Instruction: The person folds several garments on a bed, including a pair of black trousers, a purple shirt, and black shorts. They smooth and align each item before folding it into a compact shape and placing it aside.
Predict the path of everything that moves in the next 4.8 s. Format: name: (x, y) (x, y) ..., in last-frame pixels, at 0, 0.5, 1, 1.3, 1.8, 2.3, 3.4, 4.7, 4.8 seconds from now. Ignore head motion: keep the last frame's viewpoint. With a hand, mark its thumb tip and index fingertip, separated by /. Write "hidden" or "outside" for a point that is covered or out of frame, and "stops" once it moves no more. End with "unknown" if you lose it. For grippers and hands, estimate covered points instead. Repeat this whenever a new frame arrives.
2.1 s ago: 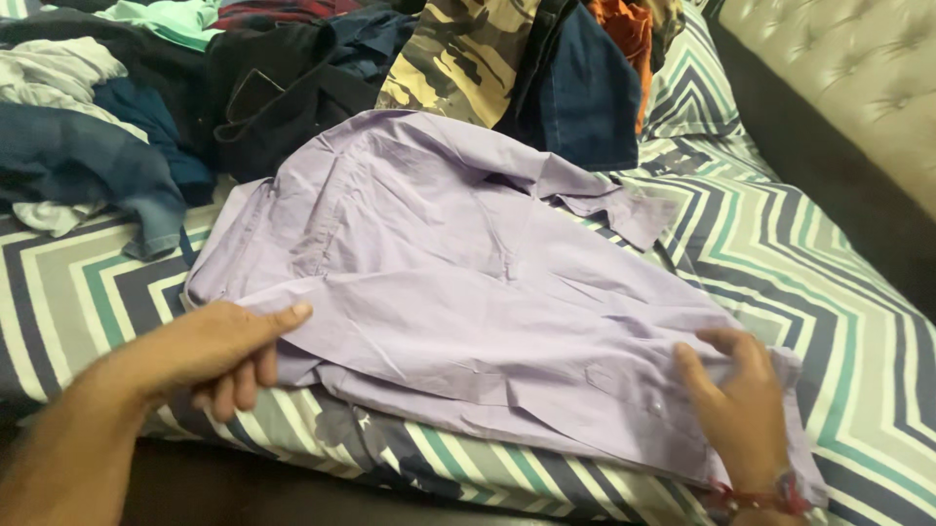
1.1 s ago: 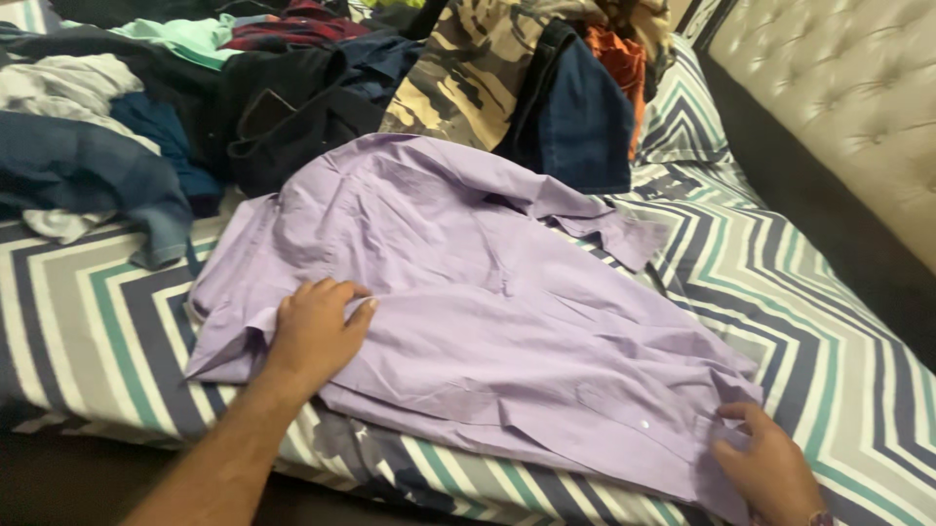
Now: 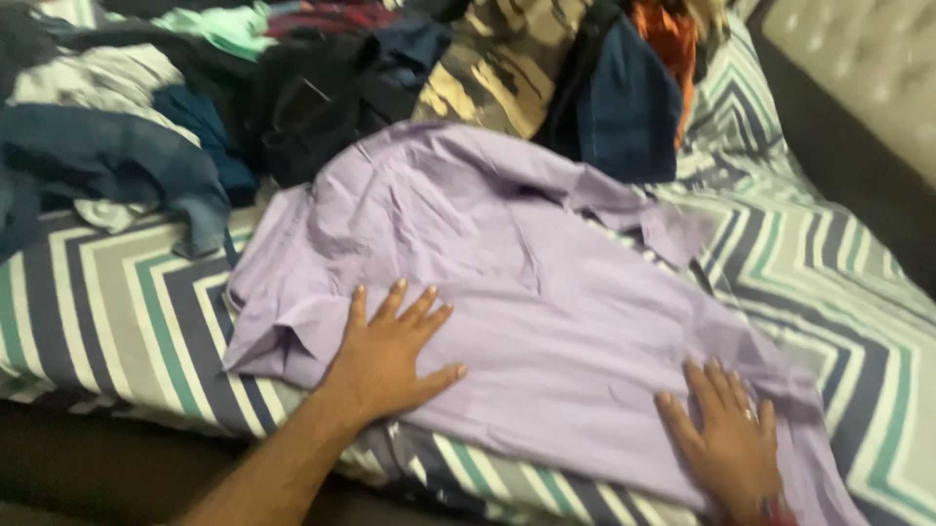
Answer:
purple button-up shirt: (505, 314) (505, 314) (487, 286) (493, 301) (513, 305) (509, 299) (511, 328) (509, 347) (507, 350)
left hand: (457, 370)/(448, 298) (433, 210)/(414, 155) (471, 144)/(451, 142) (429, 135)/(416, 146) (429, 123)/(420, 109) (436, 117)/(431, 101) (373, 266)/(371, 233) (385, 257)/(385, 237) (393, 259)/(389, 236)
right hand: (664, 405)/(696, 365) (648, 304)/(659, 255) (631, 301)/(634, 269) (632, 298)/(627, 266) (698, 277)/(709, 262) (731, 261)/(754, 269) (734, 441)/(732, 396) (744, 302)/(741, 282) (741, 344)/(742, 325)

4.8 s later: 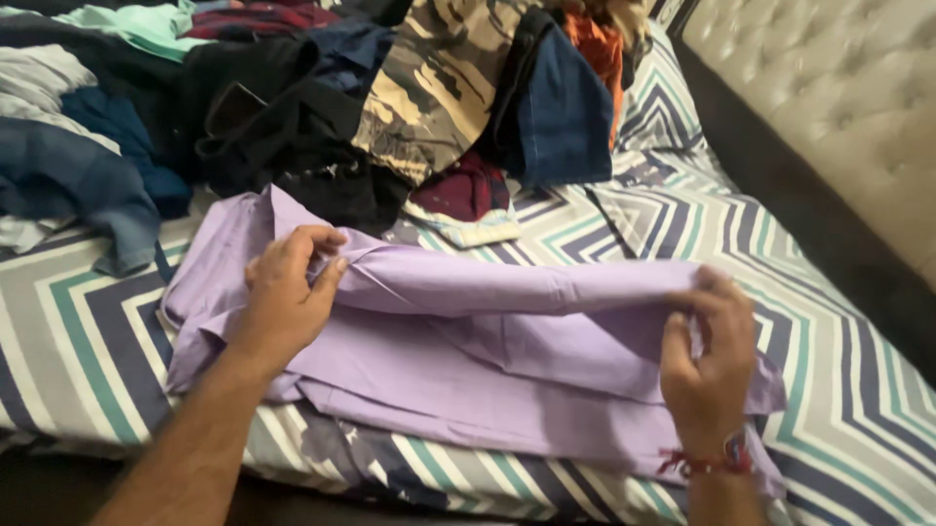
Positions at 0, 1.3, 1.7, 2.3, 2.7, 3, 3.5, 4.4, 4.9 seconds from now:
purple button-up shirt: (468, 343) (479, 339) (485, 335) (486, 328) (473, 314) (478, 321) (491, 329) (483, 331) (497, 331)
left hand: (346, 261)/(339, 238) (459, 334)/(454, 321) (454, 341)/(466, 297) (456, 346)/(477, 311) (463, 357)/(476, 356) (474, 366)/(468, 368) (482, 372)/(473, 361) (431, 271)/(428, 263) (492, 272)/(489, 244)
right hand: (684, 319)/(684, 300) (647, 367)/(670, 307) (651, 341)/(684, 350) (522, 335)/(560, 301) (500, 323)/(502, 352) (517, 320)/(515, 346) (637, 300)/(599, 306) (643, 326)/(646, 337) (707, 324)/(696, 314)

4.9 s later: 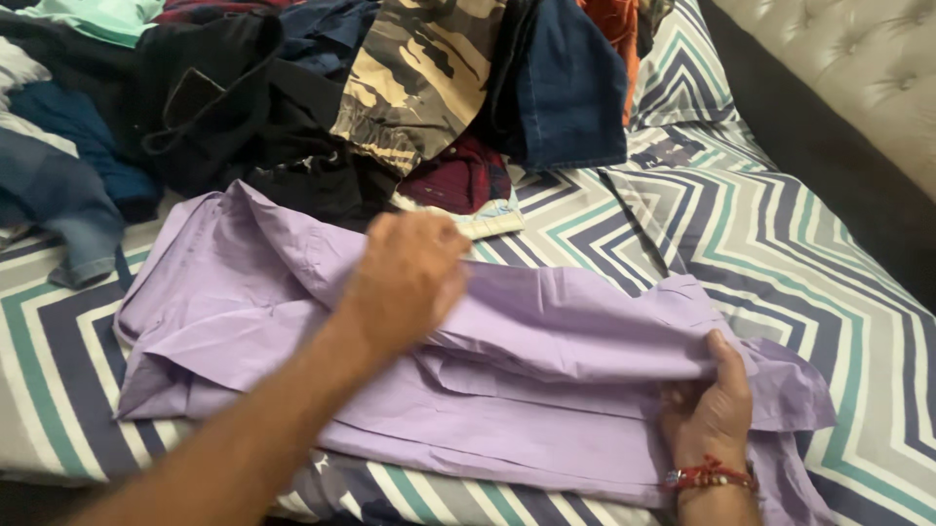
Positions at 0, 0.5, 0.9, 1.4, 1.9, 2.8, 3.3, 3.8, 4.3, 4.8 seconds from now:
purple button-up shirt: (468, 358) (429, 349) (446, 358) (442, 363) (416, 351) (266, 303) (375, 366) (575, 381) (573, 405) (576, 395)
left hand: (464, 286)/(461, 254) (481, 377)/(500, 337) (472, 370)/(482, 349) (455, 357)/(445, 315) (345, 316)/(329, 271) (81, 188)/(108, 183) (341, 284)/(355, 215) (429, 362)/(441, 334) (423, 373)/(386, 323) (461, 388)/(462, 348)
right hand: (717, 339)/(704, 326) (800, 360)/(789, 325) (813, 375)/(814, 344) (787, 387)/(856, 378) (564, 353)/(602, 303) (275, 246)/(283, 233) (451, 256)/(402, 247) (786, 332)/(696, 314) (839, 411)/(804, 420) (695, 396)/(718, 408)

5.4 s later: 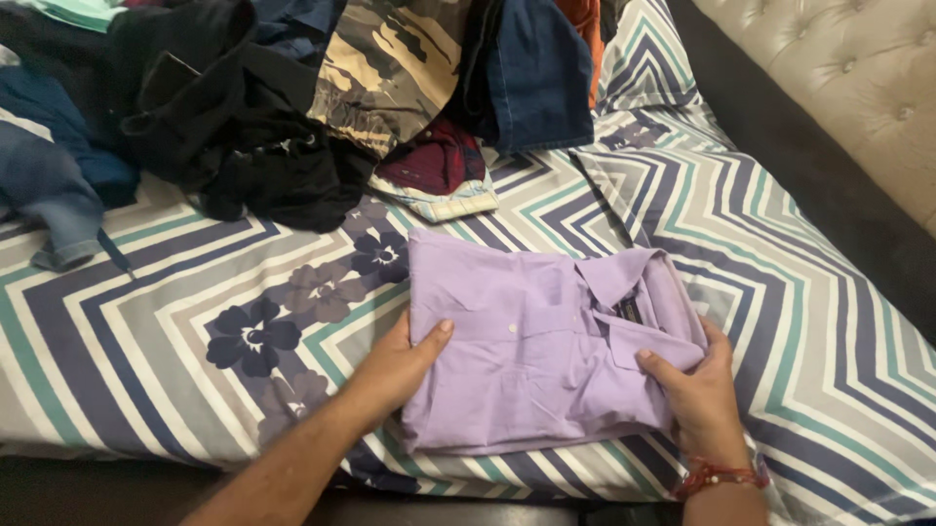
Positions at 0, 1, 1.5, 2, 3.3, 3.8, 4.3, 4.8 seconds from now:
purple button-up shirt: (548, 348) outside (888, 352) (872, 289) stops
black shorts with grey stripe: (285, 178) (285, 178) (285, 178) (285, 178) (278, 172) (267, 223) (371, 306) hidden
left hand: (451, 322)/(441, 303) (725, 99)/(707, 90) (599, 252)/(582, 236) (141, 146)/(178, 92) outside (43, 187)/(52, 160) (315, 104)/outside unknown
right hand: (644, 353)/(693, 319) outside (841, 396)/(934, 421) (507, 146)/(551, 94) (287, 153)/(298, 124) (306, 309)/(299, 276) (506, 150)/(507, 121) unknown

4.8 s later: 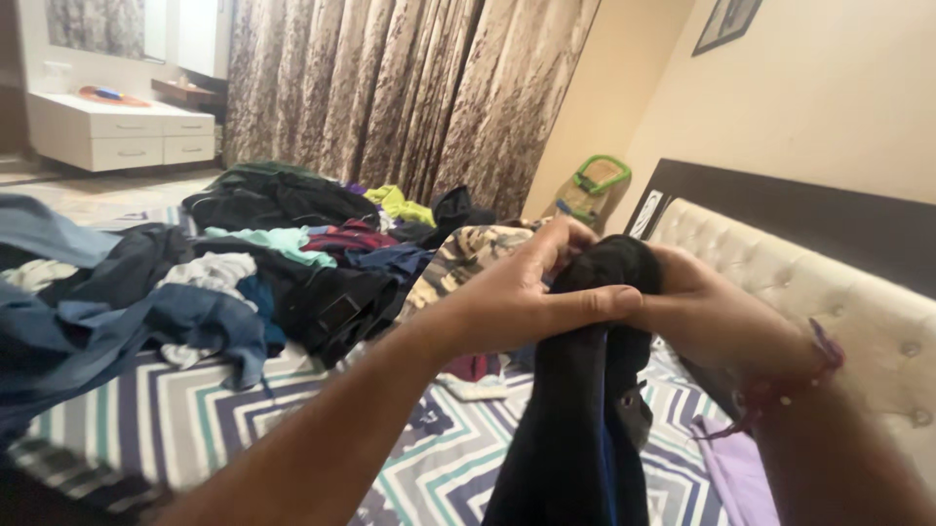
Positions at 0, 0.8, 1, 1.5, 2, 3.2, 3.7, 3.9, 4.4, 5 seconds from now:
black shorts with grey stripe: (582, 409) (517, 479) (488, 493) (438, 482) (503, 444) (515, 443) (522, 465) (523, 451) (504, 480) (545, 465)
left hand: (623, 303)/(608, 255) (527, 413)/(541, 340) (556, 466)/(556, 390) (438, 402)/(450, 396) (475, 345)/(452, 337) (467, 330)/(460, 319) (513, 334)/(492, 320) (550, 357)/(525, 327) (581, 343)/(549, 326) (559, 349)/(555, 344)
right hand: (603, 302)/(583, 284) (549, 414)/(536, 397) (524, 394)/(530, 376) (600, 448)/(598, 455) (613, 391)/(643, 407) (663, 357)/(652, 358) (585, 349)/(584, 349) (566, 362)/(587, 330) (558, 358)/(577, 327) (636, 353)/(630, 313)

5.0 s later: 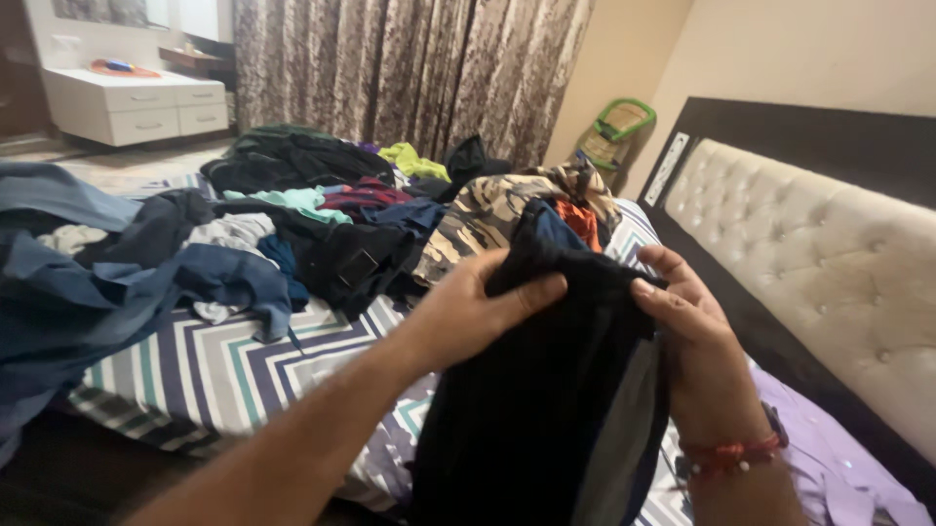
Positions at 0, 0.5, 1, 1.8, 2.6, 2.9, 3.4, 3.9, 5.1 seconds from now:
black shorts with grey stripe: (541, 394) (504, 415) (507, 396) (465, 457) (488, 424) (490, 424) (530, 372) (561, 428) (616, 484)
left hand: (557, 287)/(556, 287) (564, 264)/(556, 294) (495, 273)/(509, 278) (438, 411)/(468, 423) (444, 301)/(466, 325) (457, 296)/(484, 324) (491, 306)/(532, 315) (491, 411)/(466, 381) (458, 469)/(460, 446)
right hand: (640, 290)/(633, 252) (589, 387)/(568, 353) (589, 375)/(580, 354) (535, 433)/(508, 436) (622, 357)/(617, 330) (600, 379)/(608, 357) (524, 417)/(556, 347) (603, 359)/(575, 341) (733, 417)/(715, 408)

